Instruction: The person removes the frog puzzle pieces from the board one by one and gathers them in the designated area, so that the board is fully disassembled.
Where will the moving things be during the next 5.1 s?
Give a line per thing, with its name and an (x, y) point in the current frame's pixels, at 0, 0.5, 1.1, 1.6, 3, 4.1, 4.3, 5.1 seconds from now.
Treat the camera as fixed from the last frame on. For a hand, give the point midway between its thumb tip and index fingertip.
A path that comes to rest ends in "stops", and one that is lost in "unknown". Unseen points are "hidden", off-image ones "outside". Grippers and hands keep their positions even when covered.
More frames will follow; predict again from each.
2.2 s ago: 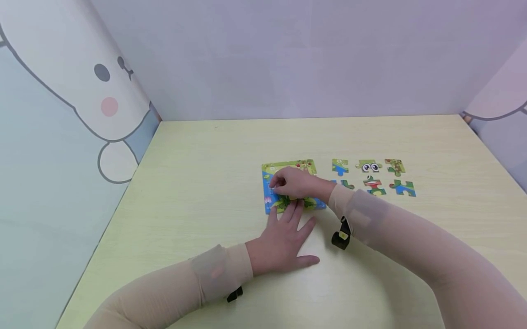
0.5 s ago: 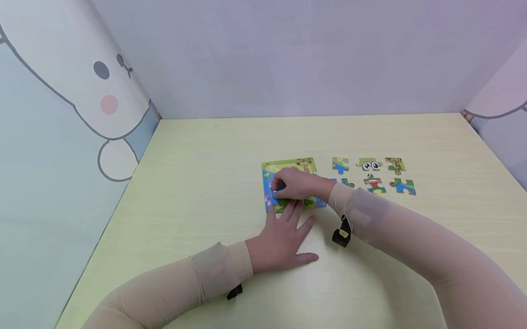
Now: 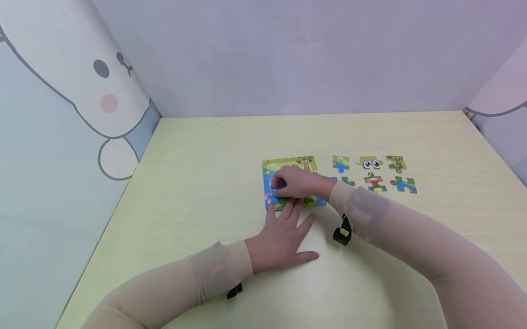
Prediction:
left hand: (316, 237) (316, 239) (304, 243) (284, 241) (263, 204) (267, 175) unknown
right hand: (275, 194) (274, 194) (273, 192) (275, 188) (292, 173) (288, 182) (285, 189) (275, 201)

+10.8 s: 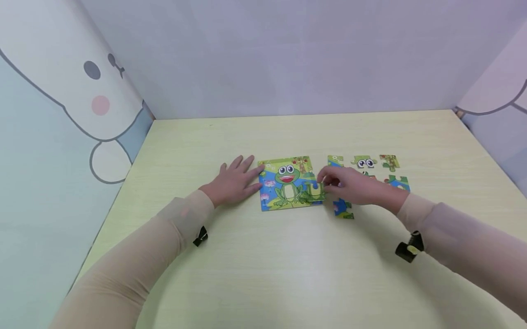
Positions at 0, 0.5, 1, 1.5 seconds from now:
green frog belly puzzle piece: (314, 192) (369, 201) (376, 207) (376, 210)
right hand: (324, 189) (378, 196) (388, 202) (357, 196)

